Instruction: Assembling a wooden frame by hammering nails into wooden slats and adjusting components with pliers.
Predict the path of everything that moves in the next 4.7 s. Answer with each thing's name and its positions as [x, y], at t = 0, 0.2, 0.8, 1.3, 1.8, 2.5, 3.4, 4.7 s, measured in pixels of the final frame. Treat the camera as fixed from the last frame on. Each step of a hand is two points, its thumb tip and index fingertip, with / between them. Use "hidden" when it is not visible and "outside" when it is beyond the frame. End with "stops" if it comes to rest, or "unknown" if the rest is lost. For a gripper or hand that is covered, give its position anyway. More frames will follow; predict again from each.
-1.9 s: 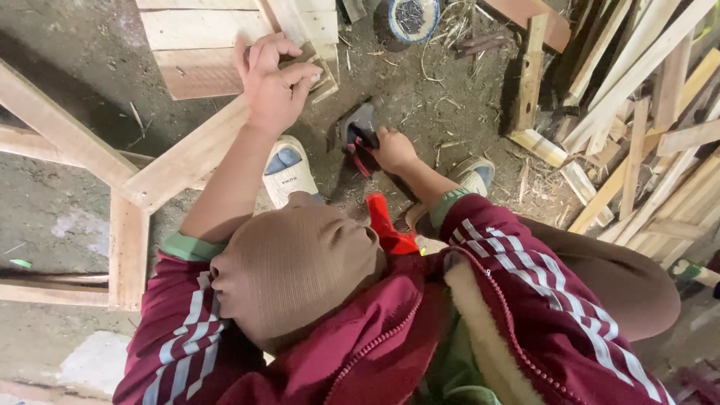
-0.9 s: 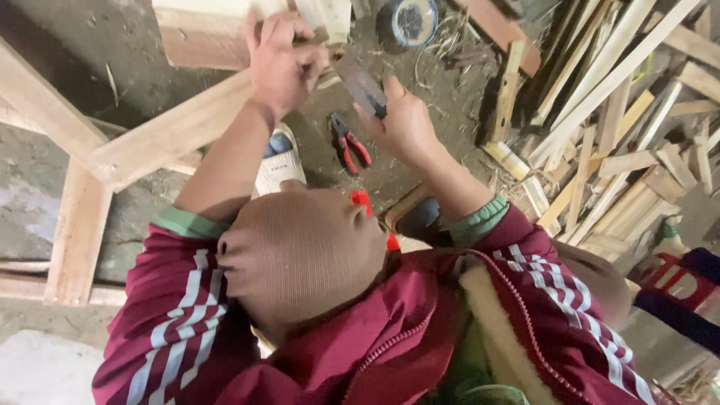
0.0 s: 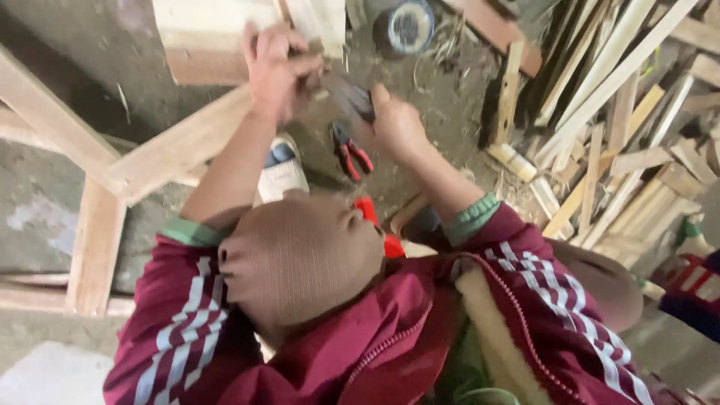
claw hammer with black handle: [360, 104] [383, 105] [356, 102] [373, 94] [358, 97] [374, 142] [375, 155] [375, 155]
left hand: [315, 72]/[313, 57] [311, 70]/[317, 69] [309, 70]/[316, 65] [306, 67]/[315, 70] [305, 67]/[316, 63] [325, 101]/[324, 45] [309, 98]/[309, 34] [310, 102]/[313, 42]
right hand: [362, 124]/[377, 102] [371, 117]/[377, 95] [351, 116]/[371, 107] [362, 110]/[373, 106] [358, 115]/[373, 95] [368, 155]/[382, 145] [337, 84]/[347, 50] [322, 101]/[338, 54]

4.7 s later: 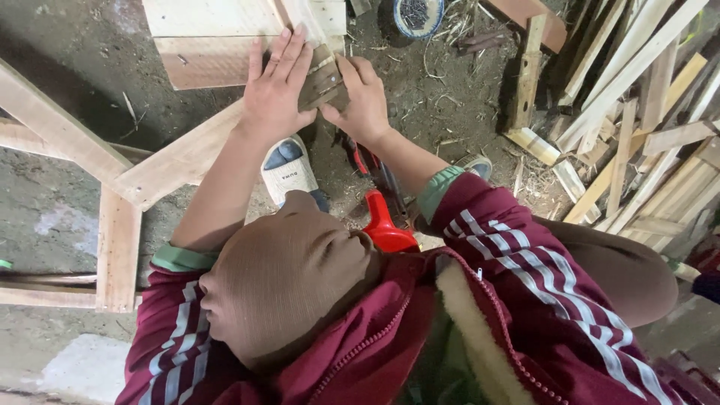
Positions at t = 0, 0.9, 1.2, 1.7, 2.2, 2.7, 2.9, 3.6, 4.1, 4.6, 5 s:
claw hammer with black handle: [380, 171] [380, 171] [378, 146] [372, 139] [402, 130] [376, 110] [374, 106] [397, 116] [390, 102] [369, 102] [369, 102]
dark reddish-brown wood sticks: [485, 39] [485, 39] [485, 39] [485, 39] [485, 39] [485, 39] [485, 39] [485, 39] [485, 39] [485, 39] [471, 35]
left hand: [313, 107]/[310, 45] [303, 94]/[319, 68] [303, 95]/[317, 65] [321, 94]/[313, 71] [314, 91]/[315, 71] [297, 104]/[321, 69] [307, 100]/[320, 68] [308, 77]/[321, 57] [307, 81]/[321, 59] [308, 78]/[321, 53] [300, 81]/[312, 59]
right hand: [325, 104]/[337, 55] [345, 108]/[351, 62] [382, 144]/[392, 123] [371, 153]/[381, 143] [396, 139]/[396, 127] [360, 117]/[374, 103] [362, 114]/[375, 111] [392, 123]/[402, 112] [382, 108]/[396, 98] [397, 75]/[397, 71] [479, 54]/[484, 18]

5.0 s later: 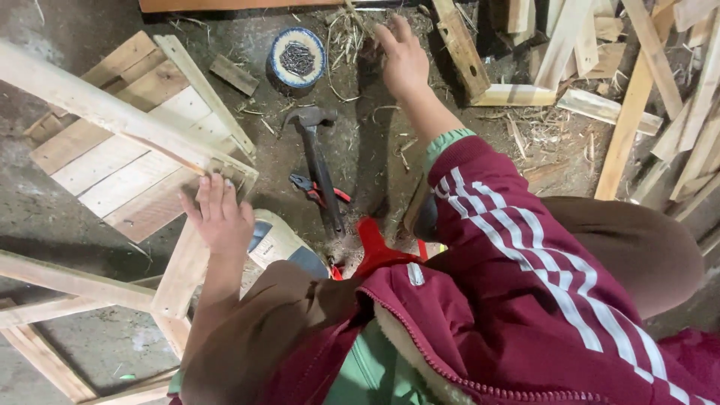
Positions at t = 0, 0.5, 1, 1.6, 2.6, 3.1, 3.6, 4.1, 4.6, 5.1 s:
blue-rimmed bowl of nails: [297, 57] [297, 57] [297, 57] [307, 49] [343, 51] [315, 54] [306, 52] stops
dark reddish-brown wood sticks: [376, 47] [375, 45] [385, 23] stops
right hand: [394, 58]/[376, 26] [387, 43]/[389, 35] [342, 92]/[346, 90] [327, 61]/[321, 65] [366, 74]/[360, 82] [331, 65]/[327, 75] [332, 87]/[340, 101] [334, 183]/[341, 180] [339, 173]/[344, 175] [334, 168]/[339, 167]

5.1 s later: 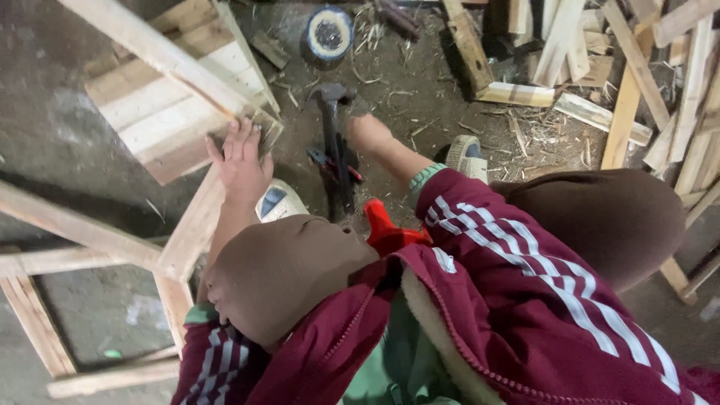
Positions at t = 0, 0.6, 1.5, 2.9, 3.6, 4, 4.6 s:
claw hammer with black handle: [334, 141] [340, 132] [320, 146] [344, 132] [312, 183] [312, 183] [334, 157]
right hand: [351, 136]/[355, 136] [334, 143]/[349, 133] [313, 161]/[311, 139] [354, 148]/[354, 123] [259, 139]/[251, 132] [245, 135]/[249, 140] [312, 131]/[313, 120]

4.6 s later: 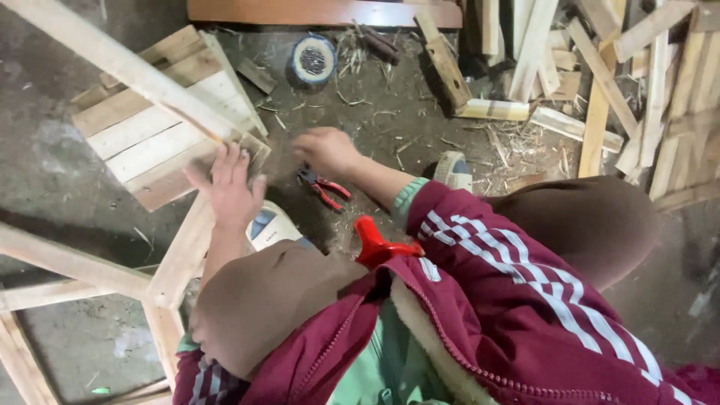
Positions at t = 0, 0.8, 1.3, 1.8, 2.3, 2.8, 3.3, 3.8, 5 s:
claw hammer with black handle: [316, 179] [331, 158] [324, 149] [320, 158] [327, 170] stops
left hand: [260, 176]/[248, 152] [245, 165]/[243, 151] [243, 164]/[235, 136] [241, 169]/[227, 138] [242, 155]/[237, 144] [238, 151]/[232, 139] [237, 146]/[230, 135] [233, 146]/[227, 136] [231, 150]/[226, 140]
right hand: [295, 154]/[296, 144] [340, 176]/[343, 169] [337, 170]/[338, 164] [342, 170]/[345, 165] [346, 140]/[351, 140] [340, 91]/[330, 65] [337, 77]/[344, 51] [345, 67]/[340, 50] [346, 75]/[349, 67]

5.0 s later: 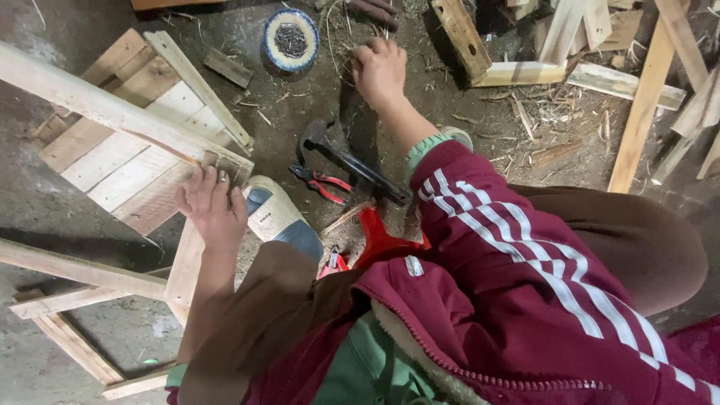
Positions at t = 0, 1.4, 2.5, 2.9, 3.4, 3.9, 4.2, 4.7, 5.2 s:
claw hammer with black handle: [347, 160] [347, 160] [366, 149] [352, 144] [335, 154] [287, 137] [276, 136] stops
dark reddish-brown wood sticks: [375, 11] [358, 4] [352, 57] stops
left hand: [235, 187]/[227, 178] [235, 190]/[228, 180] [237, 189]/[231, 188] [240, 192]/[238, 191] [239, 190]/[235, 190] [234, 196]/[231, 194] [228, 193]/[228, 196] [237, 192]/[234, 191] [235, 192]/[233, 194]
right hand: [354, 62]/[356, 51] [359, 18]/[352, 3] [364, 167]/[364, 148] [322, 172]/[330, 170] [306, 191]/[309, 182] [258, 177]/[272, 172] [244, 177]/[254, 168] [246, 178]/[259, 166] [251, 176]/[261, 161]

